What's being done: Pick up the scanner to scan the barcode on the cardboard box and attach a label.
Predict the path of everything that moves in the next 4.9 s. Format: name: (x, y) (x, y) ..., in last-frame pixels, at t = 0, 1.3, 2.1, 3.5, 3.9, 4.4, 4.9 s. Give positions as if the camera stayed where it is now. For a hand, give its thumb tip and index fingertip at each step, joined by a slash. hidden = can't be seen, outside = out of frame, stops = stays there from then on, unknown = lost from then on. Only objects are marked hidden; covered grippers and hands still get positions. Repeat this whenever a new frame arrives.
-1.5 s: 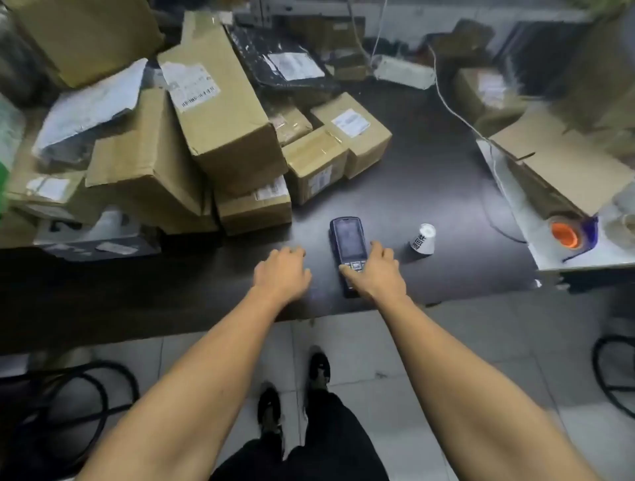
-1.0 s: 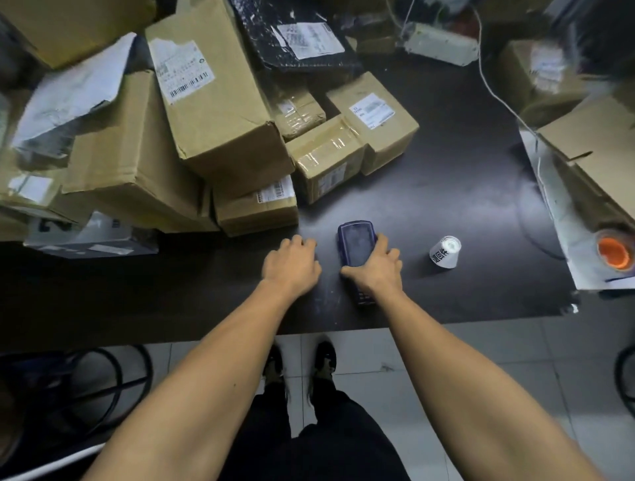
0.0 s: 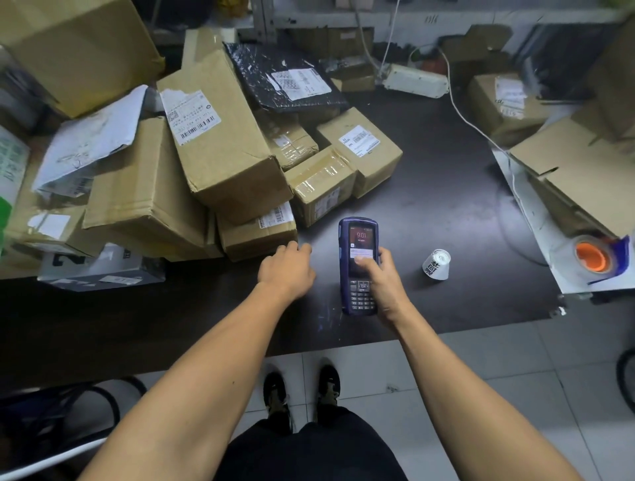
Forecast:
blue handheld barcode scanner: (358, 266) (355, 241) (342, 200) (376, 196) (363, 190) (439, 206) (502, 256)
long cardboard box with torn shipping label: (222, 136) (222, 136) (229, 142) (249, 161) (246, 161) (310, 145) (369, 209)
left hand: (311, 266)/(307, 247) (296, 247)/(288, 232) (219, 177)/(196, 155) (262, 190)/(202, 154) (243, 191)/(201, 156) (318, 208)/(271, 162) (388, 268)/(362, 222)
right hand: (353, 260)/(359, 250) (338, 252)/(354, 211) (328, 219)/(343, 180) (358, 218)/(379, 179) (343, 212)/(368, 175) (417, 229)/(442, 181) (480, 276)/(504, 230)

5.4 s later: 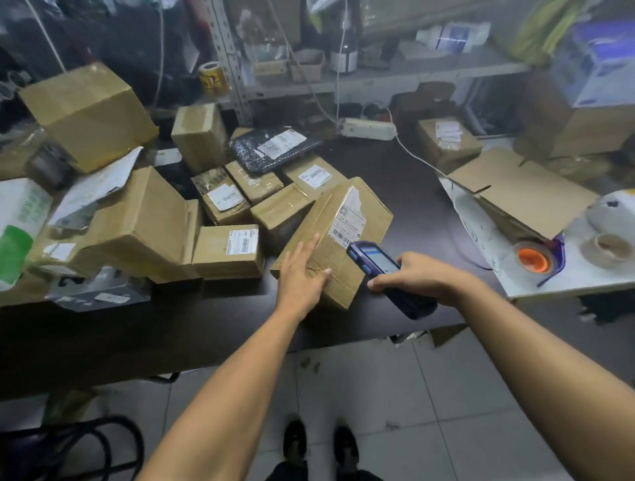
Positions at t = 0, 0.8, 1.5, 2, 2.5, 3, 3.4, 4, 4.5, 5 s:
blue handheld barcode scanner: (389, 277) (407, 281) (397, 295) (388, 288) (376, 291) (371, 285) (379, 292) (365, 288) stops
long cardboard box with torn shipping label: (334, 243) (332, 240) (316, 244) (300, 247) (293, 256) (284, 258) (308, 265) (313, 268) (316, 256) (312, 255)
left hand: (330, 268)/(314, 230) (329, 272)/(311, 236) (320, 292)/(289, 262) (310, 298)/(276, 274) (307, 306)/(268, 286) (297, 304)/(255, 286) (302, 314)/(272, 287) (300, 294)/(279, 278) (302, 279)/(284, 261) (362, 252)/(357, 233)
right hand: (369, 284)/(389, 285) (384, 279)/(392, 290) (376, 307)/(400, 298) (371, 307)/(390, 284) (363, 314)/(377, 274) (357, 305)/(376, 272) (361, 298)/(386, 284) (348, 297)/(373, 284) (347, 292)/(379, 278) (378, 275)/(395, 252)

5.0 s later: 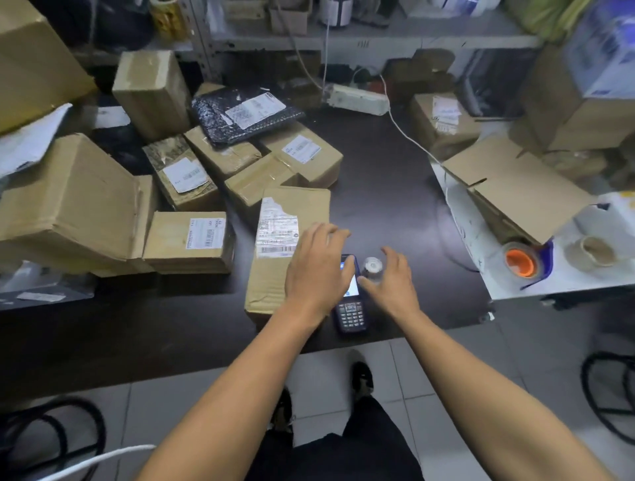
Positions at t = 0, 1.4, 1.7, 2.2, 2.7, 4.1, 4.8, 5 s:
roll of white labels: (373, 270) (400, 257) (398, 258) (397, 257) (395, 254) (385, 237) (400, 243) (400, 243)
white sticker with black Chinese characters: hidden hidden hidden hidden hidden (379, 203) (289, 267) (286, 273)
left hand: (347, 259)/(342, 236) (408, 250)/(404, 232) (407, 248)/(400, 232) (410, 242)/(399, 227) (403, 244)/(399, 226) (377, 205)/(372, 195) (286, 263)/(276, 241) (282, 266)/(275, 238)
right hand: (361, 278)/(381, 252) (413, 247)/(414, 242) (415, 244)/(416, 243) (413, 236)/(417, 240) (411, 236)/(420, 234) (392, 217)/(395, 208) (296, 262)/(301, 248) (292, 269)/(297, 256)

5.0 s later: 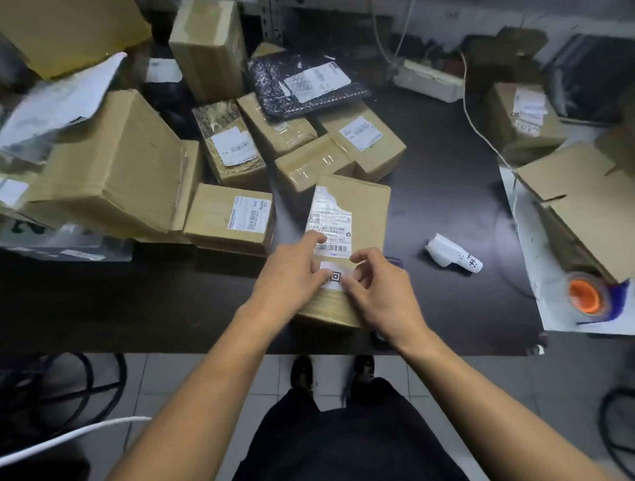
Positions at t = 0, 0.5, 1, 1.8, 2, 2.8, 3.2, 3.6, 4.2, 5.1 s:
long cardboard box with torn shipping label: (343, 249) (341, 251) (340, 252) (284, 424) outside hidden hidden hidden outside outside
white sticker with black Chinese characters: (334, 277) (334, 277) (334, 277) (291, 433) outside outside outside outside outside outside
left hand: (330, 268)/(327, 236) (325, 265)/(309, 211) (321, 281)/(317, 234) (280, 453)/(244, 394) outside outside outside outside outside outside
right hand: (341, 274)/(349, 261) (364, 264)/(380, 238) (347, 280)/(368, 237) (304, 434)/(299, 353) outside/(207, 452) outside outside outside outside outside

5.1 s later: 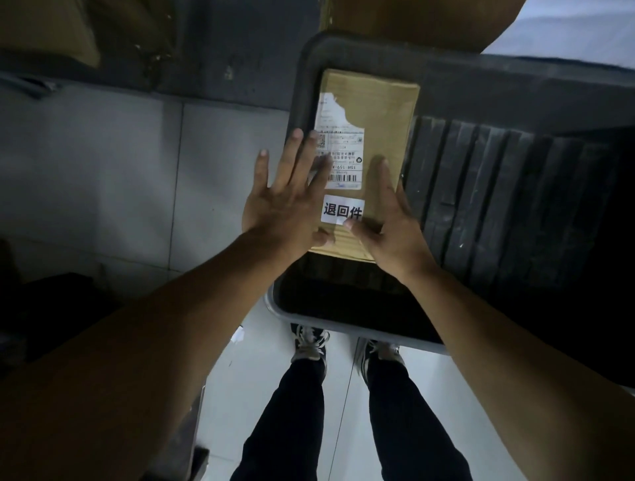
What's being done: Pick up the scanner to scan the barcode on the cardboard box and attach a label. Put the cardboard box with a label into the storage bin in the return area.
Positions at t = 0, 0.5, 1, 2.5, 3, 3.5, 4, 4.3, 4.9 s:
long cardboard box with torn shipping label: (361, 165) (395, 157) (395, 157) hidden hidden hidden hidden hidden hidden
right hand: (344, 220)/(384, 159) (363, 214)/(395, 147) unknown

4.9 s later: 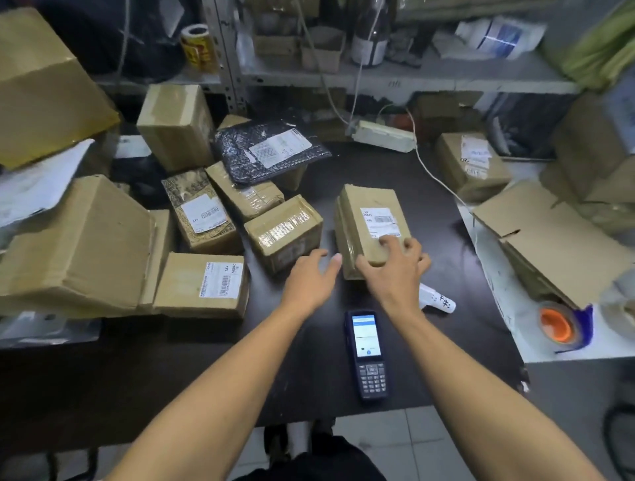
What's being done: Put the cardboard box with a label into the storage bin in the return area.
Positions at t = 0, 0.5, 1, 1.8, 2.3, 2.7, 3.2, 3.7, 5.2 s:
blue handheld barcode scanner: (367, 354) (367, 354) (368, 354) (402, 355) (420, 369) (410, 345) (390, 340) (394, 345) (394, 345)
roll of white labels: (436, 300) (436, 300) (436, 300) (436, 300) (436, 300) (436, 300) (436, 300) (436, 300) (425, 319)
small cardboard box with white barcode label: (372, 230) (348, 274) (352, 289) (319, 316) (322, 324) (328, 323) stops
left hand: (338, 255)/(327, 249) (341, 297)/(313, 271) (358, 319)/(315, 282) (333, 353)/(286, 306) (334, 363)/(286, 317) (322, 354)/(287, 319) (313, 345)/(302, 323) (397, 293)/(392, 269) (421, 309)/(418, 280)
right hand: (359, 256)/(378, 240) (333, 332)/(355, 303) (343, 366)/(385, 336) (409, 385)/(412, 343) (427, 403)/(419, 353) (407, 374)/(417, 333) (376, 359)/(404, 328) (419, 322)/(432, 316) (437, 335)/(445, 299)

